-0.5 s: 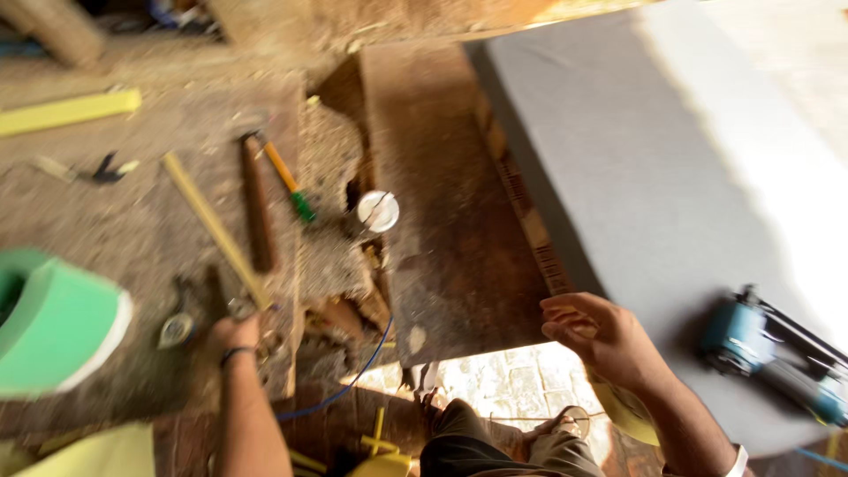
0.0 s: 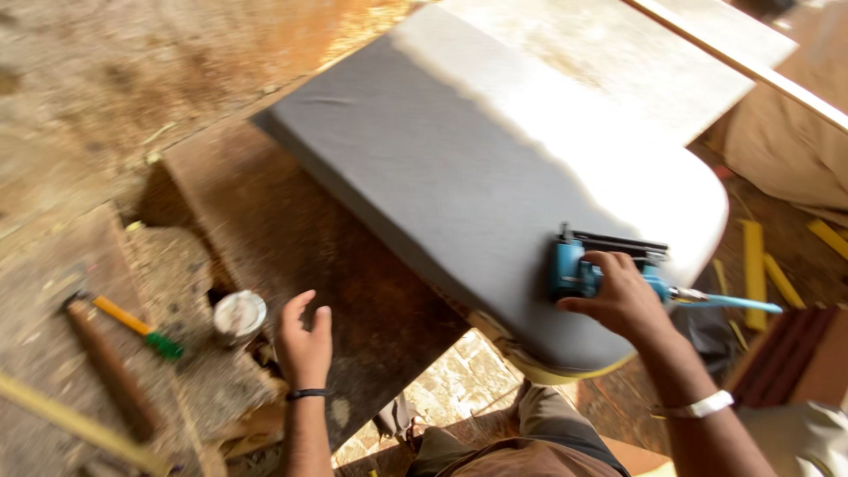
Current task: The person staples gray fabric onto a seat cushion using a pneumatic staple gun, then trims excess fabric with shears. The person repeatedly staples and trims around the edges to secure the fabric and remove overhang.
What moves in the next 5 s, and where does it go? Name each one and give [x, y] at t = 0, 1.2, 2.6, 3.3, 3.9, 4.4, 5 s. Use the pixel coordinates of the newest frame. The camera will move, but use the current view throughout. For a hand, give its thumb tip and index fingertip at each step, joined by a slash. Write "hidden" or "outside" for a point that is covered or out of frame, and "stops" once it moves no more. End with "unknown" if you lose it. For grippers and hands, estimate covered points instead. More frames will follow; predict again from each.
gray fabric-covered seat cushion: [497, 192] [476, 180] [456, 130] [454, 185] [438, 197] [431, 211] [455, 221]
blue pneumatic staple gun: [603, 269] [558, 187] [546, 122] [546, 122] [508, 138] [445, 194] [428, 202]
left hand: [323, 307]/[310, 292] [431, 293]/[406, 305] [482, 257]/[471, 270] [494, 278]/[489, 280] [453, 336]/[453, 341] [396, 342]/[366, 312] [389, 349]/[356, 314]
right hand: [561, 307]/[586, 256] [551, 225]/[533, 199] [465, 2]/[478, 20] [404, 101]/[390, 85] [528, 156]/[506, 138] [464, 224]/[449, 198] [459, 298]/[447, 262]

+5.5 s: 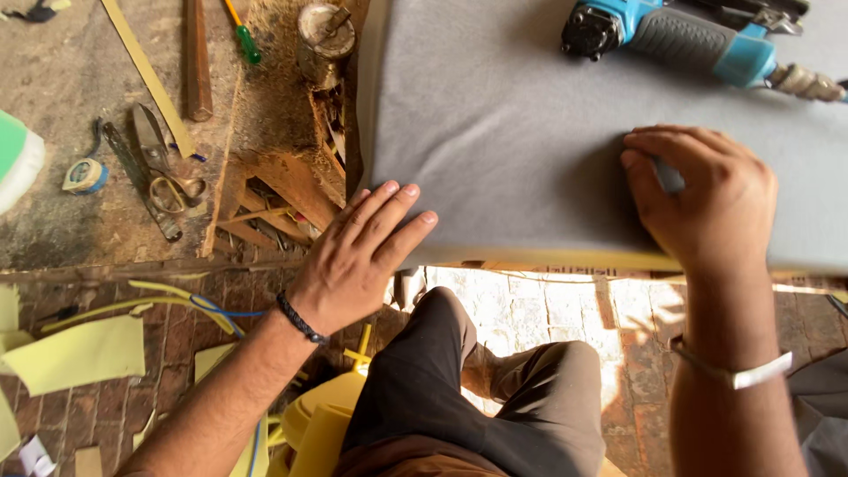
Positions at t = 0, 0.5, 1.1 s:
gray fabric-covered seat cushion: [636, 113] [701, 70] [713, 69]
left hand: [387, 247]/[426, 213] [429, 184]/[429, 157] [431, 169]/[428, 187]
right hand: [631, 150]/[636, 138] [507, 191]/[513, 179] [515, 191]/[512, 203]

